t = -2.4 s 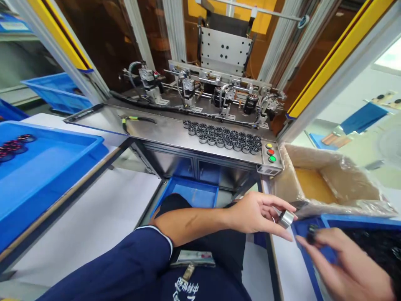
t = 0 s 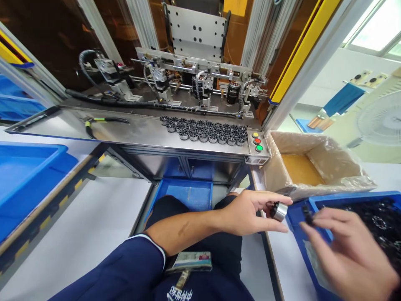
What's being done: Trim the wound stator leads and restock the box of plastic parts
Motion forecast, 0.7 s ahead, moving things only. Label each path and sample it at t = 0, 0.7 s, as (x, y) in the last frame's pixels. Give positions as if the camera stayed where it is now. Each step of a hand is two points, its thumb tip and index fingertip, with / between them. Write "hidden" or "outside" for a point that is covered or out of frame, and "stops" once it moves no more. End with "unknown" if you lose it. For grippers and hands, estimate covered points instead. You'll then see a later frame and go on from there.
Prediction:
silver metal stator core: (280, 212) (282, 224)
black plastic end cap: (274, 209) (274, 221)
black plastic end cap: (308, 216) (288, 229)
left hand: (294, 238)/(295, 203) (292, 265)/(295, 215)
right hand: (306, 221)/(312, 220) (293, 234)/(289, 220)

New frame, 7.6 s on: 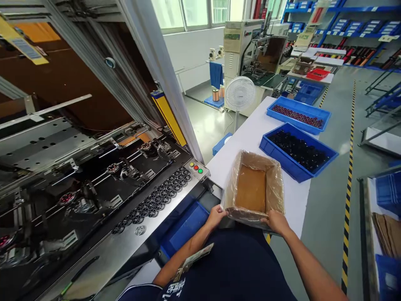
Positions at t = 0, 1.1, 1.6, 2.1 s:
plastic-lined cardboard box: (254, 189) (241, 183) (254, 183) (249, 185)
left hand: (229, 208)/(227, 210) (220, 179)/(212, 183) (235, 182)/(229, 180) (219, 196)/(217, 195)
right hand: (262, 219)/(268, 221) (243, 214)/(245, 209) (237, 201)/(242, 199) (232, 205)/(239, 202)

